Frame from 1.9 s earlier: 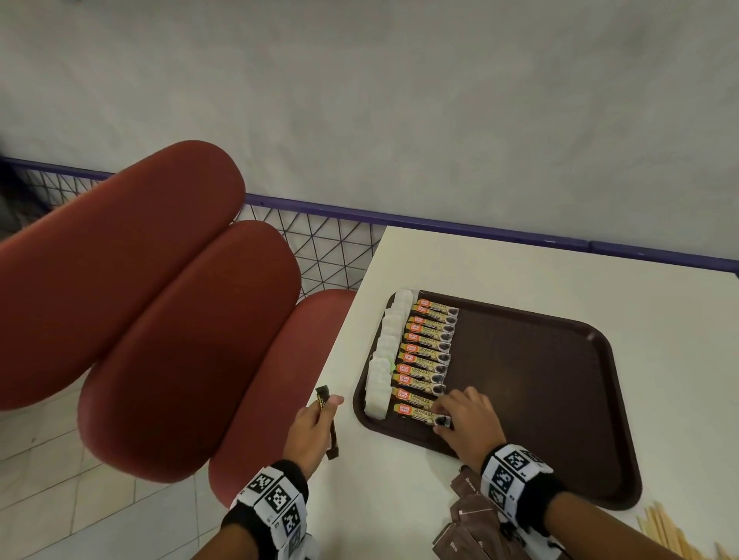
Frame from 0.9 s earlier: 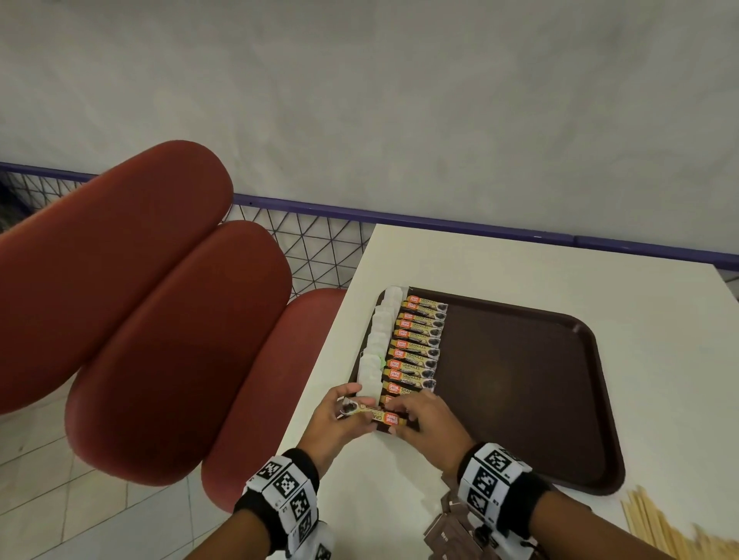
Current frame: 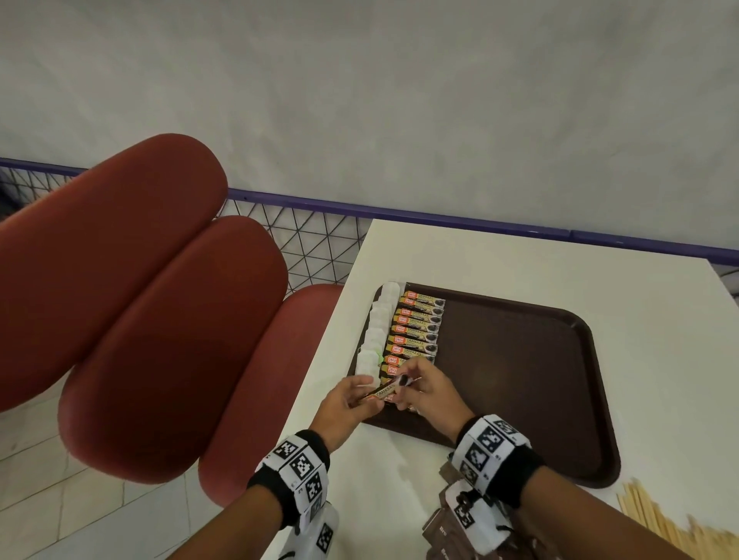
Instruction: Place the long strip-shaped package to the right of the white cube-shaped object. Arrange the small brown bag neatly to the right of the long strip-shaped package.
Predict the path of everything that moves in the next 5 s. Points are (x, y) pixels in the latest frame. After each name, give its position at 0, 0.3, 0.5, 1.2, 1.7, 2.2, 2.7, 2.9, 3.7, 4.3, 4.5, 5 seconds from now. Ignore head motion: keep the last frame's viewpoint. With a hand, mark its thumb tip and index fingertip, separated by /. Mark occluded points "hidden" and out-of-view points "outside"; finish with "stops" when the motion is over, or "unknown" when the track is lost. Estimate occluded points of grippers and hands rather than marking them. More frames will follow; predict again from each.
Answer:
yellow coffee stick sachet: (386, 389) (400, 399) (409, 406) (401, 418) stops
pile of brown sugar packets: (456, 531) (456, 531) (456, 531) (456, 531) outside outside outside outside outside stops
small stack of brown sugar packets: hidden hidden hidden hidden hidden hidden hidden hidden (475, 484) (478, 470) (468, 461) (450, 452)
left hand: (380, 402)/(375, 380) (386, 401)/(391, 393) (382, 400)/(383, 387) (389, 478)/(395, 468) (460, 507)/(447, 453) (473, 528)/(468, 463) (474, 526)/(471, 476) (472, 518)/(469, 469) (439, 466)/(433, 466) (481, 422)/(479, 425) (470, 414)/(481, 427) (462, 438)/(463, 425)
right hand: (396, 391)/(398, 379) (418, 401)/(410, 385) (422, 407)/(418, 391) (473, 441)/(469, 428) (543, 511)/(561, 484) (501, 511)/(525, 466) (486, 504)/(478, 458) (479, 493)/(471, 461) (476, 505)/(474, 461) (480, 472)/(478, 429) (469, 461)/(468, 418) (454, 454)/(463, 406)

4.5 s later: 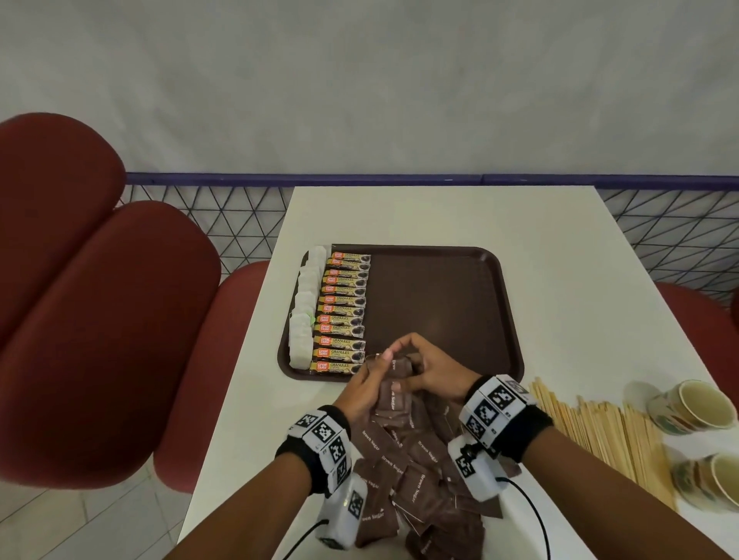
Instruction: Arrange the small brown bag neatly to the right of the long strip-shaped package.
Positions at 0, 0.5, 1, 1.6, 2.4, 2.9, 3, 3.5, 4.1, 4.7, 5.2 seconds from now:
small stack of brown sugar packets: (394, 390) (377, 386) (363, 375) (368, 361) (369, 362) (367, 356) (367, 355) (328, 350) (293, 345) (303, 338) (318, 335)
brown sugar packet: hidden hidden hidden hidden (374, 354) (383, 335) (389, 331) (400, 260) (386, 249) stops
brown sugar packet: hidden hidden hidden hidden hidden hidden hidden (343, 343) (308, 337) (319, 331) (336, 330)
left hand: (390, 349)/(405, 360) (386, 371)/(389, 361) (358, 358)/(358, 351) (361, 350)/(358, 344) (357, 342)/(374, 346) (372, 355)/(376, 342) (375, 354)/(376, 341) (328, 353)/(327, 337) (296, 350)/(296, 331) (305, 341)/(304, 320) (322, 339)/(319, 318)
right hand: (393, 390)/(390, 354) (380, 387)/(385, 344) (384, 381)/(395, 358) (362, 381)/(372, 358) (377, 367)/(385, 345) (388, 345)/(393, 331) (392, 343)/(399, 330) (407, 265)/(410, 261) (395, 255)/(400, 248) (390, 255)/(401, 247) (346, 318)/(356, 316)

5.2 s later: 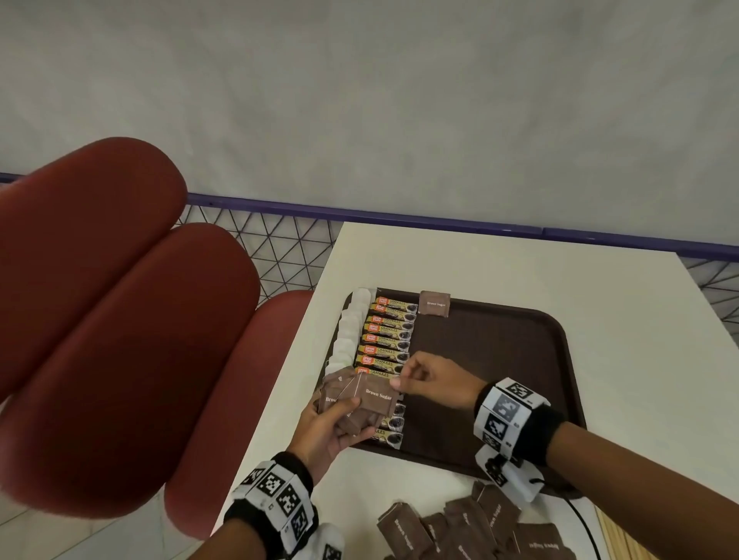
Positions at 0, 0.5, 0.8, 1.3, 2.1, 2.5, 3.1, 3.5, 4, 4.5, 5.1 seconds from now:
small stack of brown sugar packets: (357, 398) (364, 386) (354, 385) (335, 385) (340, 386) (354, 387) (349, 386) (335, 387) (326, 385) (333, 389) (351, 393)
brown sugar packet: (378, 395) (389, 377) (428, 320) (434, 312) (433, 310) (433, 304) stops
brown sugar packet: hidden hidden hidden hidden hidden (372, 385) (419, 337) (434, 316) stops
left hand: (362, 404)/(359, 377) (375, 389)/(369, 364) (364, 385)/(359, 364) (345, 385)/(340, 364) (349, 392)/(345, 364) (369, 392)/(363, 366) (350, 390)/(353, 370) (337, 391)/(340, 373) (332, 392)/(334, 374) (342, 394)/(336, 368) (367, 393)/(366, 376)
right hand: (390, 382)/(401, 380) (398, 383)/(405, 377) (435, 329)/(443, 325) (446, 317)/(446, 314) (427, 323)/(437, 317) (377, 379)/(377, 359) (421, 340)/(425, 340) (442, 323)/(445, 319) (440, 321)/(447, 318) (407, 338)/(422, 327) (361, 404)/(372, 382)

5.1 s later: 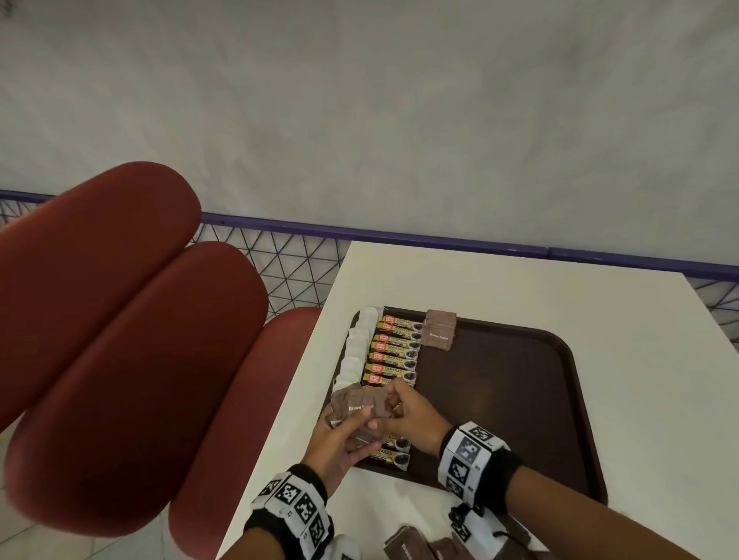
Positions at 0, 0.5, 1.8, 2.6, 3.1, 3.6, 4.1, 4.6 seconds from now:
small stack of brown sugar packets: (358, 412) (358, 412) (349, 407) (353, 411) (339, 409) (344, 407) (360, 405) (362, 408)
brown sugar packet: (369, 403) (411, 359) (437, 340) (438, 338) (438, 338) hidden hidden hidden
brown sugar packet: hidden (372, 412) (366, 404) (428, 365) (437, 349) stops
left hand: (374, 413)/(373, 396) (368, 424)/(363, 394) (356, 416)/(352, 388) (358, 412)/(361, 387) (345, 415)/(345, 393) (350, 417)/(350, 390) (370, 413)/(360, 382) (366, 403)/(364, 387)
right hand: (368, 424)/(379, 402) (419, 366)/(419, 371) (436, 362)/(445, 360) (430, 373)/(432, 372) (450, 354)/(449, 349) (445, 345)/(458, 321) (401, 380)/(409, 374) (379, 415)/(386, 407)

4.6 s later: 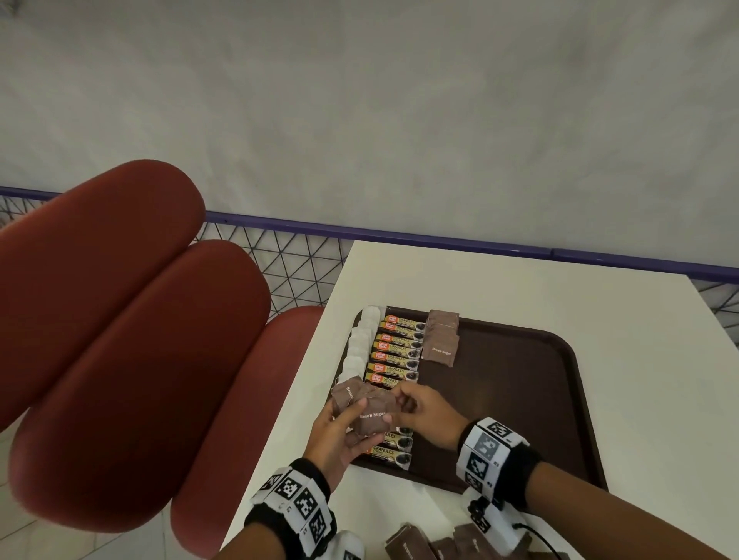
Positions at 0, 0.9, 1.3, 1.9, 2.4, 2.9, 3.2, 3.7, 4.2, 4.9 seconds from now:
small stack of brown sugar packets: (364, 408) (345, 406) (343, 404) (356, 406) (361, 403) (348, 403) (348, 403) (356, 403) (364, 403) (351, 402)
brown sugar packet: (378, 412) (442, 354) (435, 355) (435, 356) (435, 356) hidden hidden hidden hidden hidden
brown sugar packet: hidden (357, 406) (355, 407) (368, 412) (398, 400) (434, 363) (435, 364) (434, 365) (436, 368) hidden
brown sugar packet: hidden hidden hidden hidden hidden (358, 402) (358, 404) (368, 406) (380, 409) (437, 375)
left hand: (368, 403)/(367, 386) (349, 408)/(347, 386) (345, 411)/(344, 390) (359, 410)/(356, 387) (370, 412)/(369, 390) (354, 410)/(354, 390) (348, 406)/(348, 389) (358, 409)/(355, 388) (373, 409)/(368, 385) (356, 406)/(358, 392)
right hand: (382, 414)/(388, 406) (453, 360)/(452, 360) (446, 360)/(450, 364) (405, 387)/(411, 380) (406, 406)/(412, 391) (449, 368)/(451, 361) (451, 366)/(458, 359) (435, 367)/(449, 359) (381, 414)/(384, 399) (449, 381)/(451, 376)

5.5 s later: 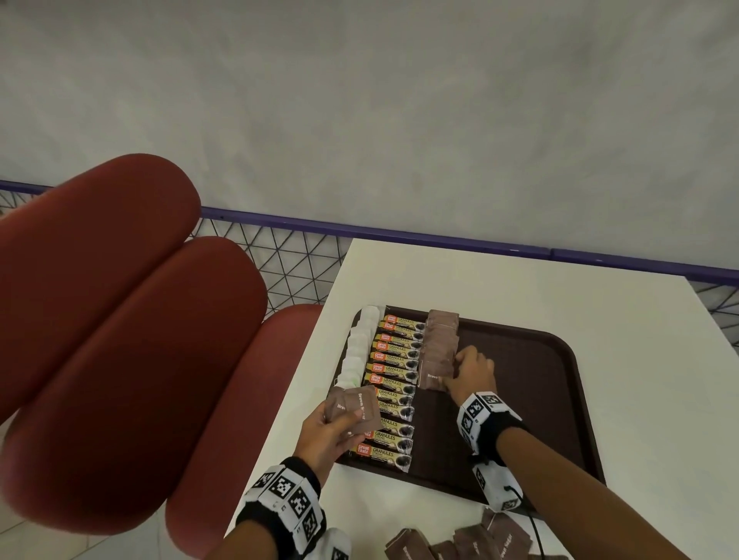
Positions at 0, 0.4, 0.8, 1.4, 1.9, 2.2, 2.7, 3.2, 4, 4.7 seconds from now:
pile of brown sugar packets: (471, 543) (471, 543) (471, 543) (471, 543) (471, 543) (471, 543) (471, 543) (471, 543) (471, 543) outside
small stack of brown sugar packets: (353, 409) (366, 411) (368, 410) hidden hidden hidden hidden hidden hidden hidden
brown sugar packet: (364, 408) (378, 410) (405, 391) (434, 385) (432, 386) (429, 384) hidden hidden hidden hidden
brown sugar packet: hidden hidden hidden (359, 409) (363, 408) (371, 408) (401, 398) (432, 399) stops
left hand: (361, 412)/(357, 392) (377, 414)/(370, 392) (377, 415)/(379, 403) (355, 407)/(357, 399) (356, 409)/(353, 401) (363, 411)/(361, 404) (376, 417)/(372, 403) (359, 418)/(353, 405) (392, 500)/(398, 481) outside/(417, 516)
right hand: (444, 375)/(458, 361) (406, 387)/(412, 384) (411, 397)/(418, 393) (443, 381)/(444, 379) (438, 377)/(448, 363) (422, 381)/(424, 369) (409, 397)/(409, 394) (439, 399)/(444, 397) (451, 403)/(462, 388) outside/(498, 511)

